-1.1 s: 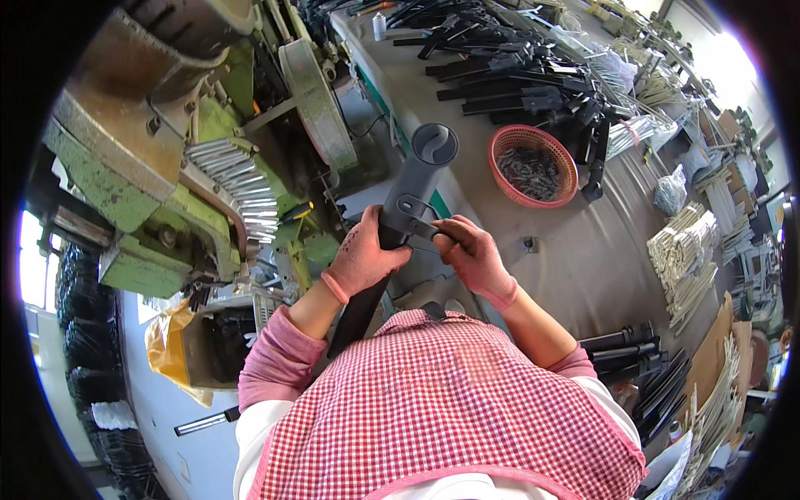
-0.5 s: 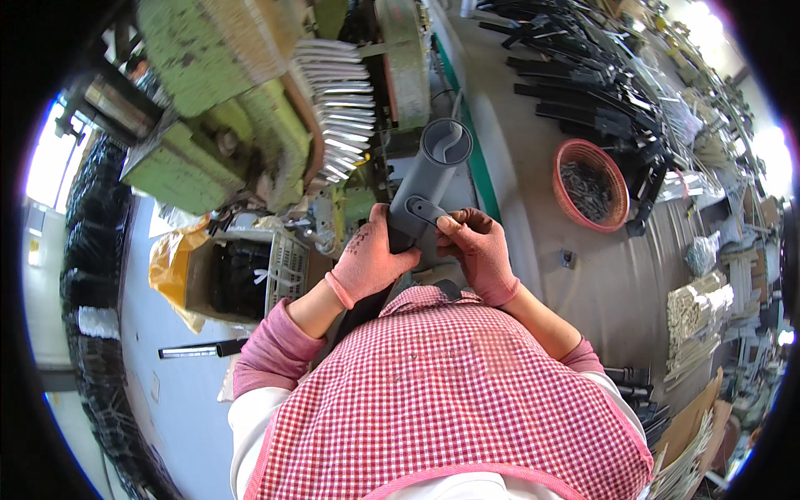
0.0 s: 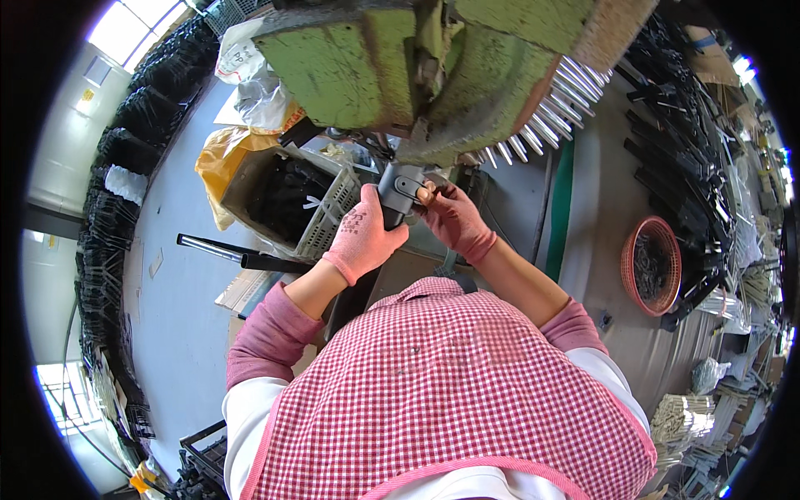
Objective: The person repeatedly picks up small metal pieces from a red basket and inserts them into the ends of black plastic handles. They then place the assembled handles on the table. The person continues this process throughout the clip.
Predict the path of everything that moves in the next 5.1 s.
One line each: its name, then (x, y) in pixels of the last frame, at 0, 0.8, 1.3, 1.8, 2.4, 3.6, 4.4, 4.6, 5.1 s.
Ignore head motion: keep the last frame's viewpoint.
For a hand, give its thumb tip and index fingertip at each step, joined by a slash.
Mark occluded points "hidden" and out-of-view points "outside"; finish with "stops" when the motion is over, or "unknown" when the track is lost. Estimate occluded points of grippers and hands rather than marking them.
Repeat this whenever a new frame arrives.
black handle with grey plastic head: (390, 212) (392, 193) (390, 202) (392, 235) (582, 291) (731, 171) stops
left hand: (403, 227)/(374, 200) (385, 215)/(374, 193) (371, 232)/(361, 204) (368, 244)/(379, 222) (506, 298)/(512, 289) (498, 287)/(494, 282) (535, 303)/(536, 300) (530, 294)/(529, 291) (537, 297)/(533, 292)
right hand: (426, 191)/(432, 190) (401, 181)/(408, 194) (404, 181)/(410, 192) (406, 214)/(389, 197) (580, 256)/(566, 255) (651, 296)/(669, 298) (589, 318)/(601, 315) (595, 326)/(594, 323) (586, 447)/(589, 452)

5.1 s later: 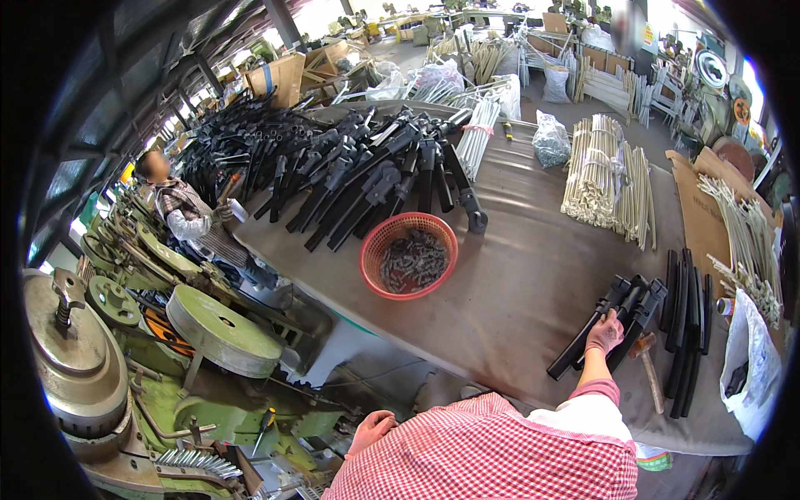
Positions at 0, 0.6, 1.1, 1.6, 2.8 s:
black handle with grey plastic head: (612, 320) (610, 325) (605, 322) (481, 290) (292, 397)
left hand: (391, 417)/(391, 414) (387, 416)/(389, 415) (397, 413)/(400, 412) (408, 299)/(409, 287) (316, 397)/(273, 373)
right hand: (604, 317)/(611, 312) (603, 332)/(613, 335) (600, 328)/(602, 329) (482, 323)/(485, 316) (358, 379)/(342, 373)

